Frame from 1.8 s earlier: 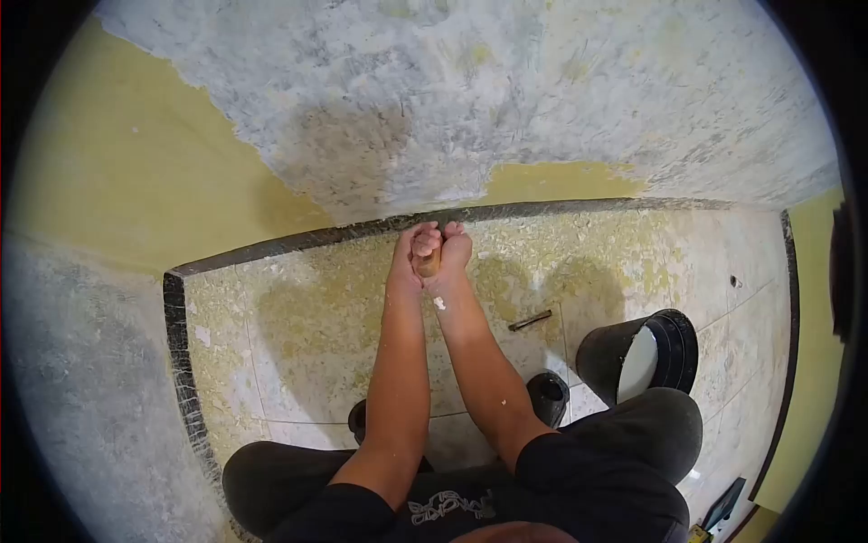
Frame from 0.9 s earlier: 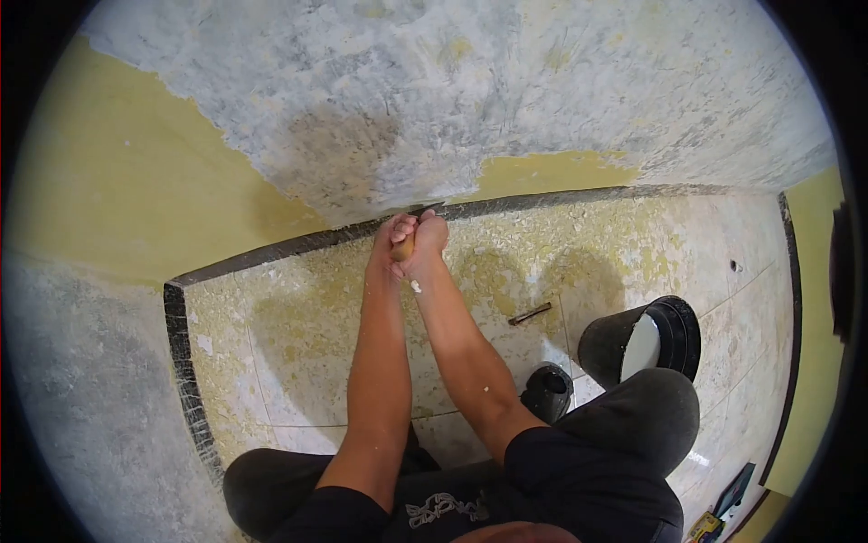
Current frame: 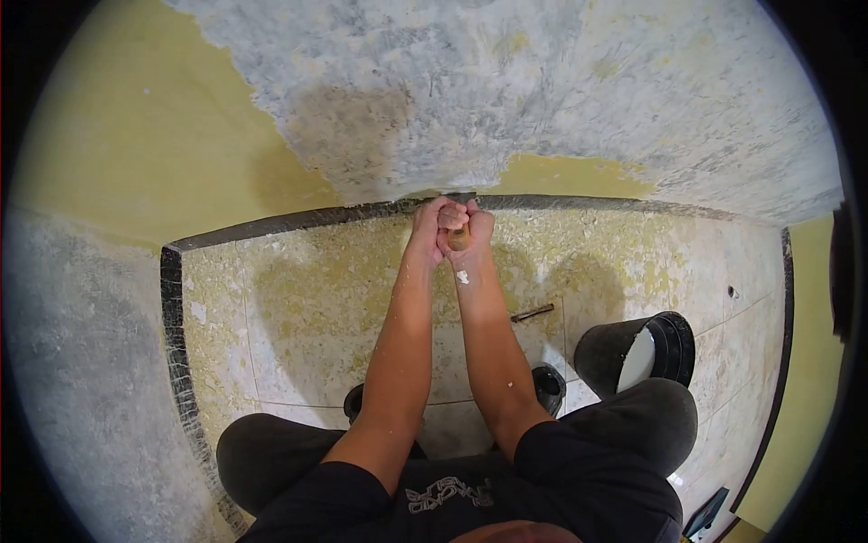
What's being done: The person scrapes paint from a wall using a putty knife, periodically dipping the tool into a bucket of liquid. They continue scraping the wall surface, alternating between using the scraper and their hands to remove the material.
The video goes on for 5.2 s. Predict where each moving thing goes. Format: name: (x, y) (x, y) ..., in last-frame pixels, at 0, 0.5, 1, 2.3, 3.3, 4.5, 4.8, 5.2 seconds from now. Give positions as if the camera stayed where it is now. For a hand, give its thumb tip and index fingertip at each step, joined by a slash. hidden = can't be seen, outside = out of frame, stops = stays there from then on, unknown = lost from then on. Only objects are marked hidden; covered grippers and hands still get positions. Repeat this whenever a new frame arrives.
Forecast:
putty knife with wooden handle: (458, 220) (466, 224) (467, 219) (450, 219) (442, 219) (432, 222) (431, 223) (423, 223)
left hand: (445, 199)/(457, 209) (449, 204)/(461, 213) (451, 202)/(464, 211) (441, 202)/(453, 211) (428, 196)/(441, 206) (417, 197)/(429, 207) stops
right hand: (470, 200)/(464, 210) (475, 203)/(469, 215) (473, 198)/(473, 209) (464, 198)/(458, 207) (453, 195)/(447, 206) (442, 196)/(441, 209) (441, 199)/(439, 211) (435, 199)/(430, 211)

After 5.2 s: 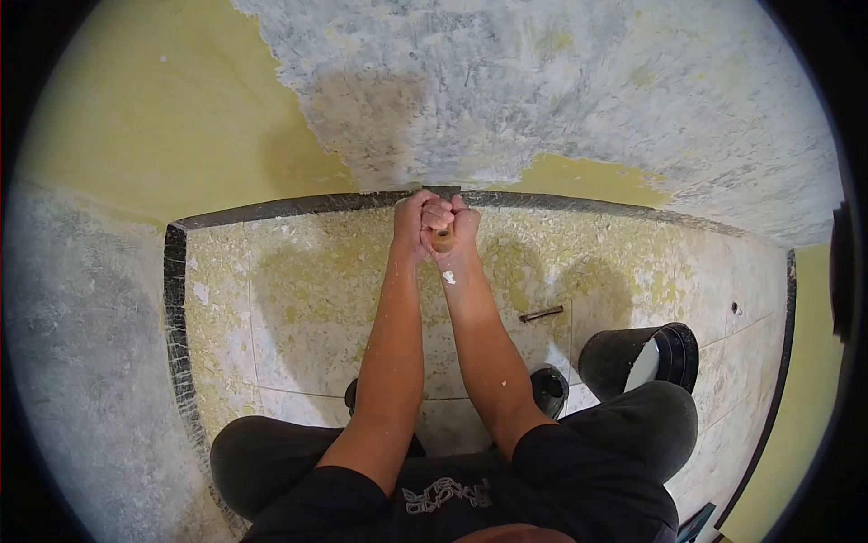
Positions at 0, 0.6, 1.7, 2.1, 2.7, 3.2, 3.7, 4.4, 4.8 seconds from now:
putty knife with wooden handle: (441, 216) (434, 214) (439, 214) (438, 213) (441, 214) (438, 212) (437, 211) (430, 211) (427, 201)
left hand: (433, 191)/(443, 202) (425, 191)/(433, 198) (430, 191)/(436, 200) (427, 192)/(434, 199) (427, 192)/(436, 198) (421, 187)/(430, 194) (424, 191)/(432, 196) (420, 189)/(425, 193) (404, 184)/(412, 184)

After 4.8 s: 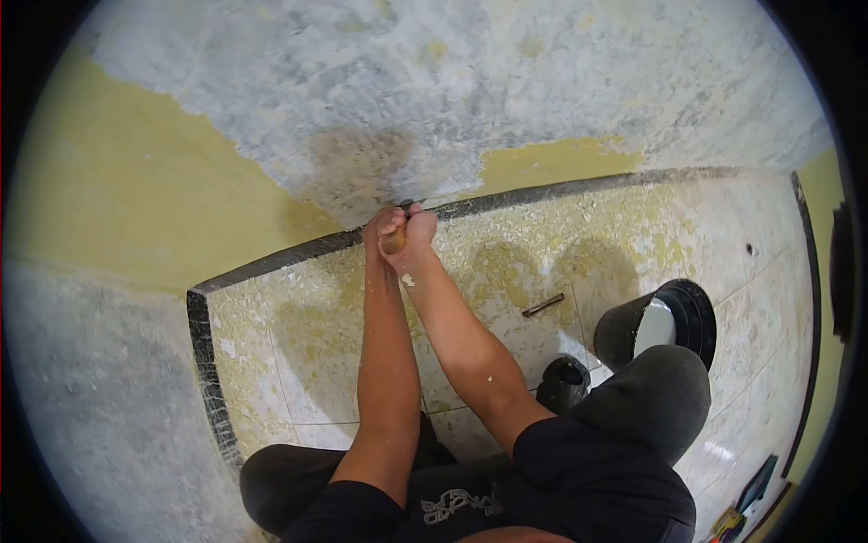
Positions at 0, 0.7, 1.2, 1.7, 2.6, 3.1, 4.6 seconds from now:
putty knife with wooden handle: (401, 224) (411, 231) (425, 224) (420, 240) (490, 194) (471, 225) (478, 213)
left hand: (381, 214)/(388, 212) (393, 210)/(401, 221) (405, 205)/(413, 208) (397, 222)/(412, 228) (466, 194)/(494, 177) (454, 214)/(474, 213) (466, 205)/(472, 210)
right hand: (413, 206)/(406, 209) (425, 207)/(410, 216) (435, 201)/(423, 211) (426, 215)/(408, 230) (484, 204)/(488, 185) (466, 224)/(472, 213) (472, 212)/(479, 203)

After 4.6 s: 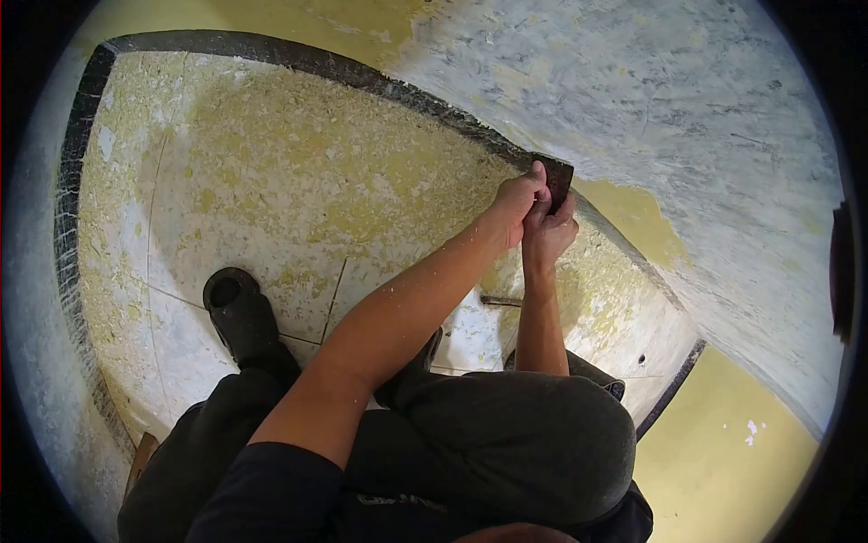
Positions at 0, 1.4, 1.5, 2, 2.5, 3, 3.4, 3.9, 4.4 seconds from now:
left hand: (540, 171)/(545, 185) (558, 186)/(560, 190) (556, 183)/(556, 189) (551, 172)/(557, 191) (543, 170)/(562, 183) stops

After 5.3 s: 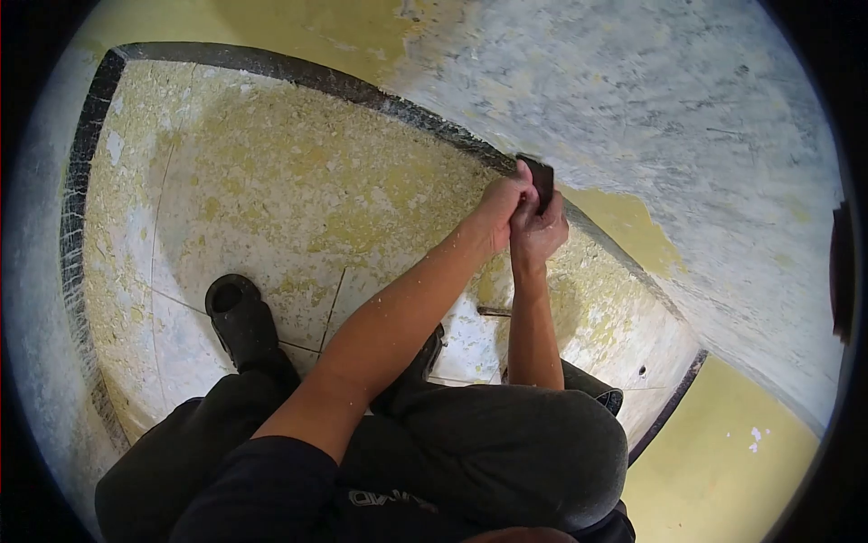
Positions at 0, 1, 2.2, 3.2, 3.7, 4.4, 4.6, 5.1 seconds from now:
putty knife with wooden handle: (536, 194) (548, 202) (540, 197) (494, 157) (493, 158) (495, 153) (502, 163) (498, 157)
left hand: (524, 170)/(538, 182) (539, 174)/(560, 191) (527, 169)/(542, 188) (478, 129)/(505, 143) (479, 130)/(505, 145) stops
right hand: (534, 186)/(544, 183) (555, 194)/(562, 191) (542, 190)/(545, 178) (498, 154)/(507, 145) stops

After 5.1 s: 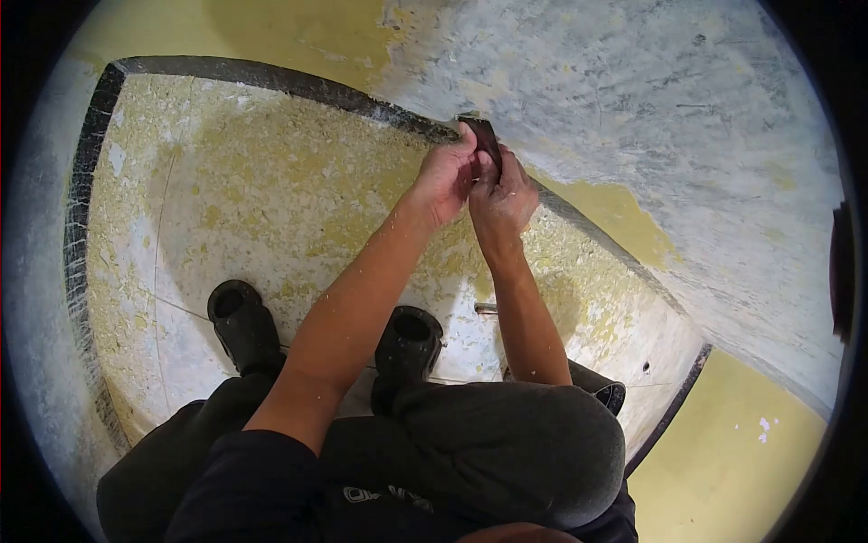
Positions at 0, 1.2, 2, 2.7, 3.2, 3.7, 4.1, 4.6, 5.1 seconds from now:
putty knife with wooden handle: (484, 155) (616, 356) (605, 416) (596, 447) (588, 457) (656, 381) (614, 250) (577, 215) (578, 213)
left hand: (471, 130)/(494, 145) (550, 258)/(523, 203) (583, 431)/(592, 428) (553, 434)/(551, 424) (567, 428)/(570, 420) (624, 371)/(628, 372) (620, 230)/(617, 244) (572, 205)/(551, 208) (583, 205)/(553, 212)
right hand: (487, 156)/(496, 147) (615, 347)/(611, 344) (524, 389)/(526, 387) (595, 435)/(593, 433) (592, 445)/(591, 444) (660, 372)/(658, 369) (625, 232)/(613, 233) (598, 204)/(580, 204) (599, 202)/(582, 197)

